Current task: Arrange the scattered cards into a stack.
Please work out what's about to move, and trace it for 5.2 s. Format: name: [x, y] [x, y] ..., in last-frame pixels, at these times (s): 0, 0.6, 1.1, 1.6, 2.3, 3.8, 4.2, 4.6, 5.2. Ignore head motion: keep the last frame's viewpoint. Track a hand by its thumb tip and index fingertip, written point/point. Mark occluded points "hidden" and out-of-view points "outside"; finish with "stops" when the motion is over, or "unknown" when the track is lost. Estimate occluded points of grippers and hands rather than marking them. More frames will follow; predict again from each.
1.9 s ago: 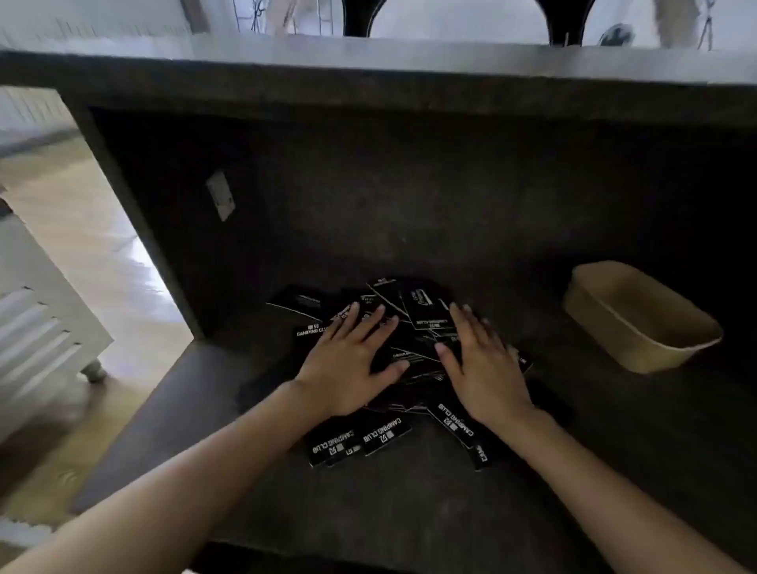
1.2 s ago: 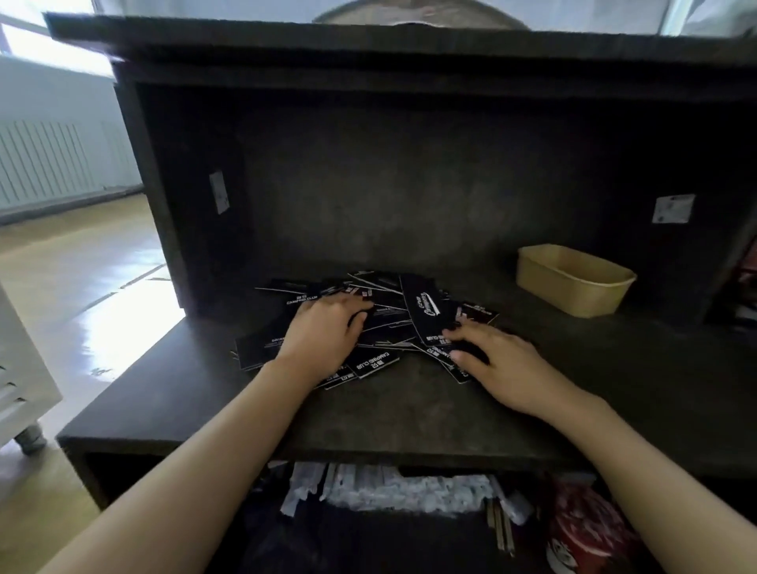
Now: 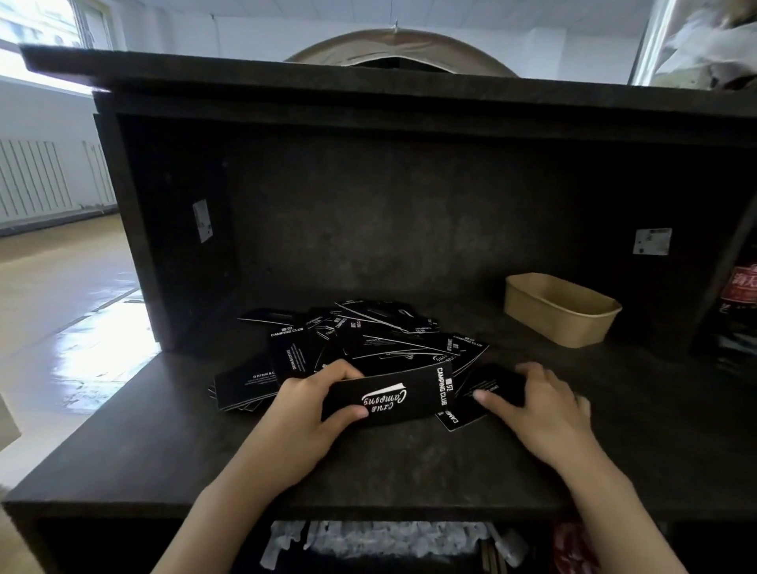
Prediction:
stack of black cards: [388, 396] [379, 390] [383, 401] [404, 410] [423, 402] [407, 411] stops
black printed card: [483, 398] [481, 428] [473, 397] hidden hidden hidden hidden hidden hidden
black printed card: hidden hidden hidden hidden hidden [254, 368] [262, 365] [261, 368] [275, 392]
left hand: [365, 407]/[370, 392] [356, 398]/[351, 383] [360, 393]/[366, 379] [381, 400]/[387, 386] [302, 376]/[282, 350] [373, 405]/[383, 382] [276, 372]/[268, 351] [285, 392]/[276, 366] [262, 389]/[272, 373]
right hand: [478, 389]/[511, 364] [474, 436]/[523, 385] [509, 390]/[492, 380] [433, 404]/[434, 400] [454, 404]/[453, 397] [443, 410]/[415, 383] stops

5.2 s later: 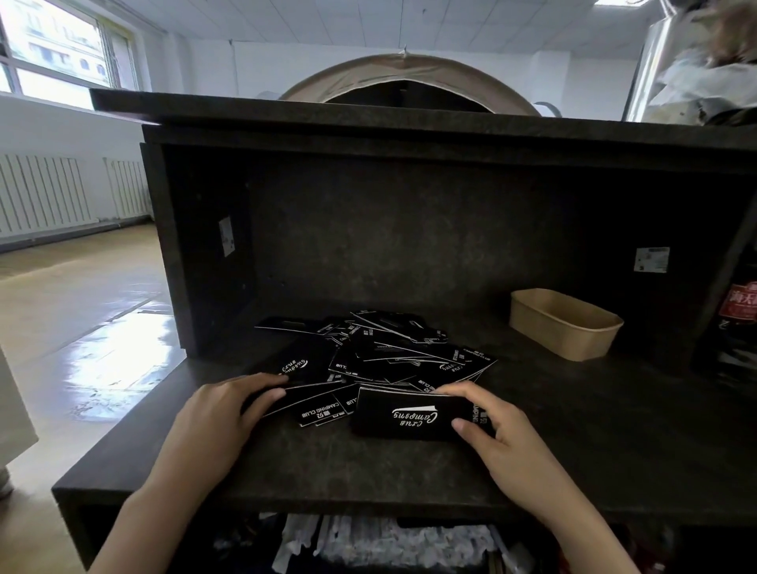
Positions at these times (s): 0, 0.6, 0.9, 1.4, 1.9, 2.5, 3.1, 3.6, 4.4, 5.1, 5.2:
black printed card: [296, 395] [364, 395] hidden hidden hidden hidden hidden hidden hidden hidden hidden
black printed card: [290, 366] [290, 366] [290, 366] [290, 366] [291, 377] [311, 393] hidden hidden hidden hidden hidden
black printed card: hidden hidden hidden hidden hidden hidden [290, 376] [290, 376] [301, 365] [394, 383] [409, 381]
left hand: [284, 392]/[292, 379] [355, 377]/[374, 380] [417, 409]/[430, 387] [390, 382]/[405, 372] [302, 402]/[300, 379] [290, 382]/[296, 382] [417, 402]/[421, 382] [419, 407]/[422, 388] [268, 382]/[268, 378] [345, 376]/[372, 382] [362, 374]/[390, 388]
right hand: [452, 416]/[428, 391] [449, 416]/[429, 377] [452, 408]/[453, 349] [450, 414]/[446, 415] [450, 413]/[443, 409] [451, 413]/[438, 407] [446, 413]/[441, 367] [450, 414]/[445, 413] [450, 414]/[441, 408] [447, 416]/[439, 368] [449, 414]/[447, 363]

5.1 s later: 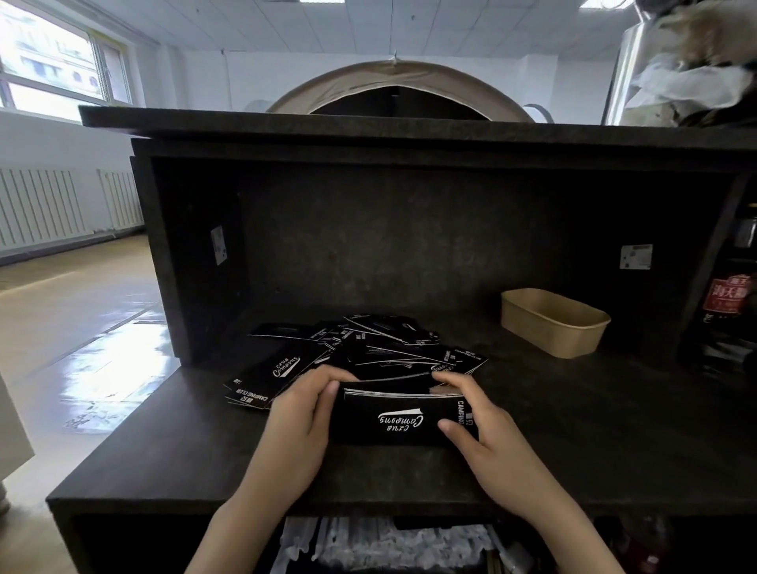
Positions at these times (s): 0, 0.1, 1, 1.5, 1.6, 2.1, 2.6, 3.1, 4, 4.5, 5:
few black printed cards: [279, 370] [279, 370] [279, 370] [284, 371] [284, 371] [285, 356] [289, 363] [343, 382] hidden hidden hidden
left hand: [335, 379]/[361, 385] [351, 377]/[378, 390] [360, 385]/[375, 375] [280, 394]/[277, 374] [276, 396]/[271, 374] [249, 383]/[256, 381] [239, 378]/[245, 380] [284, 372]/[298, 370] [388, 412]/[396, 407] [306, 376]/[305, 364] [283, 390]/[273, 366]
right hand: [436, 416]/[426, 369] [438, 414]/[434, 364] [429, 420]/[426, 408] [430, 418]/[427, 406] [430, 419]/[427, 405] [433, 422]/[430, 412] [431, 421]/[428, 408] [432, 418]/[434, 365] [429, 420]/[426, 411] stops

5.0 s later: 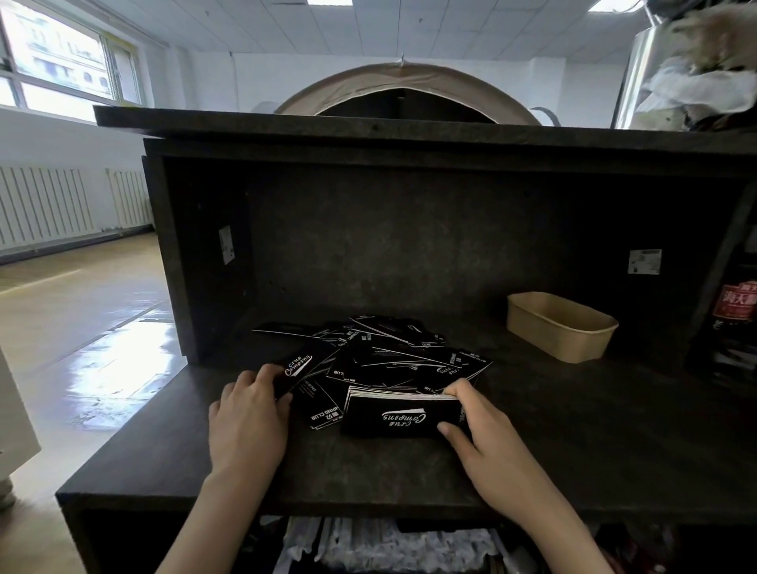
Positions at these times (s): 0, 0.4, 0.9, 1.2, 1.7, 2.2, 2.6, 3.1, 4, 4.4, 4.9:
stack of black cards: [407, 414] [407, 414] [400, 414] [404, 414] [405, 414] [387, 407] stops
black printed card: [293, 367] [292, 352] [388, 415] hidden hidden hidden hidden hidden hidden hidden hidden
black printed card: hidden hidden [449, 358] [449, 358] [449, 358] [440, 359] [425, 355] [423, 341] hidden hidden hidden
black printed card: hidden hidden hidden hidden hidden hidden hidden hidden hidden [436, 375] [446, 389]
left hand: [290, 390]/[280, 366] [256, 367]/[261, 372] [343, 391]/[342, 393] [385, 417]/[379, 358] [387, 416]/[397, 387] [356, 409]/[360, 396] [366, 409]/[365, 395] [363, 407]/[365, 393] [379, 409]/[393, 381] [370, 405]/[382, 386] [369, 406]/[380, 386]
right hand: [436, 420]/[433, 408] [431, 421]/[430, 408] [404, 471]/[422, 393] [407, 453]/[421, 389] [425, 420]/[414, 376] [457, 380]/[454, 350] [433, 367]/[446, 338] [457, 348]/[453, 349] [417, 393]/[411, 398] [453, 374]/[452, 351] [441, 399]/[448, 363]

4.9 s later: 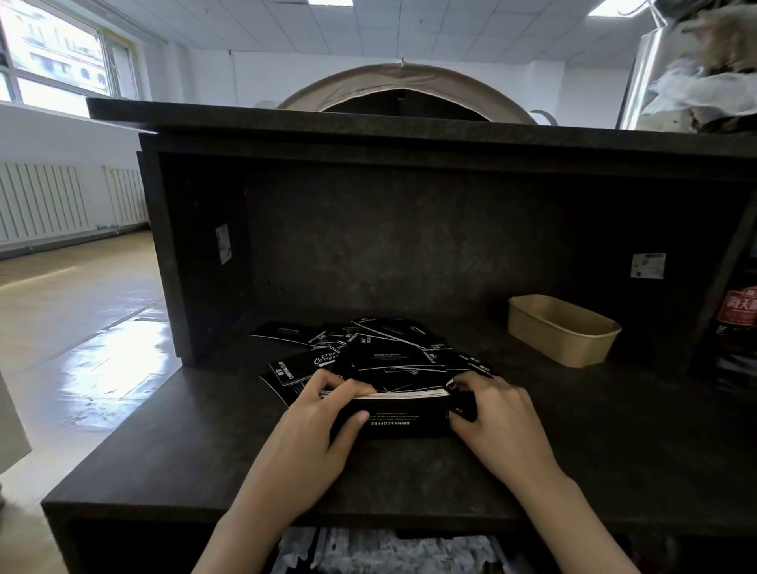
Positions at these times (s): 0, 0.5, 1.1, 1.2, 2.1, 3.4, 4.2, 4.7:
stack of black cards: [390, 414] [385, 411] [384, 414] [366, 406] [385, 408] stops
black printed card: [447, 394] [476, 372] [467, 371] [418, 400] hidden hidden hidden hidden
black printed card: hidden hidden hidden hidden [455, 403] [484, 357] hidden hidden
left hand: [369, 412]/[381, 391] [367, 404]/[380, 380] [353, 393]/[383, 387] [357, 396]/[384, 389] [366, 409]/[378, 390] [355, 393]/[377, 378] [367, 421]/[380, 379] [368, 421]/[378, 379]
right hand: [442, 404]/[450, 367] [513, 356]/[502, 351] [529, 353]/[505, 357] [470, 372]/[464, 385] [435, 420]/[435, 358] [552, 356]/[533, 358] [414, 430]/[413, 357] [463, 403]/[436, 375]

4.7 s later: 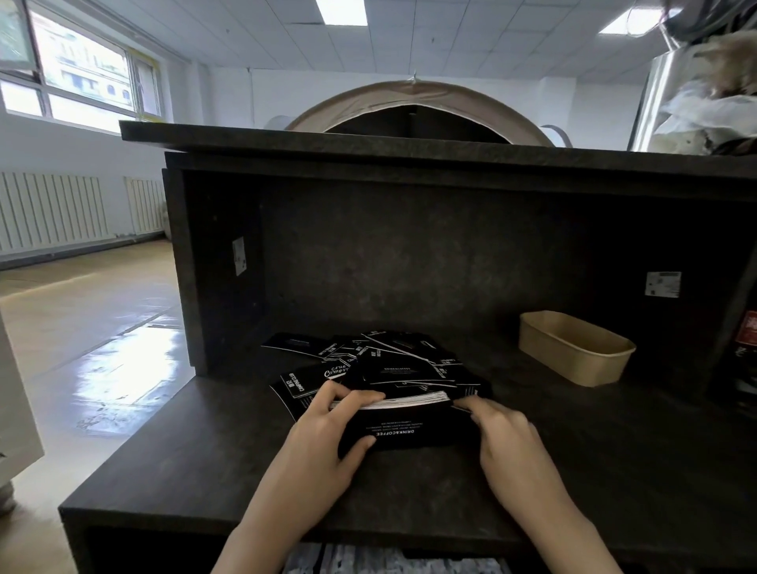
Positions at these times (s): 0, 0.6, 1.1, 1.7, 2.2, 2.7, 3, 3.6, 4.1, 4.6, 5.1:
stack of black cards: [395, 420] [394, 421] [399, 422] [395, 422] [394, 420] [401, 425] [402, 426] [410, 418] stops
black printed card: hidden hidden hidden [466, 403] [519, 367] hidden hidden hidden hidden hidden hidden
few black printed cards: hidden hidden [314, 377] [314, 377] [314, 377] [314, 377] [314, 377] [322, 378] [326, 373] [297, 358] [333, 356]
left hand: [377, 436]/[388, 394] [376, 432]/[387, 384] [380, 434]/[391, 387] [377, 433]/[393, 394] [378, 415]/[390, 382] [384, 429]/[398, 399] [396, 439]/[403, 399] [310, 392]/[310, 367] [282, 378]/[283, 381] [241, 354]/[243, 356] [272, 349]/[281, 352]
right hand: [473, 420]/[446, 391] [523, 378]/[508, 377] [463, 420]/[426, 374] [456, 419]/[453, 376] [556, 376]/[551, 377] [423, 428]/[435, 360] [424, 430]/[416, 398] [436, 422]/[438, 402] [441, 425]/[440, 403] [440, 425]/[439, 403] [425, 435]/[436, 378]

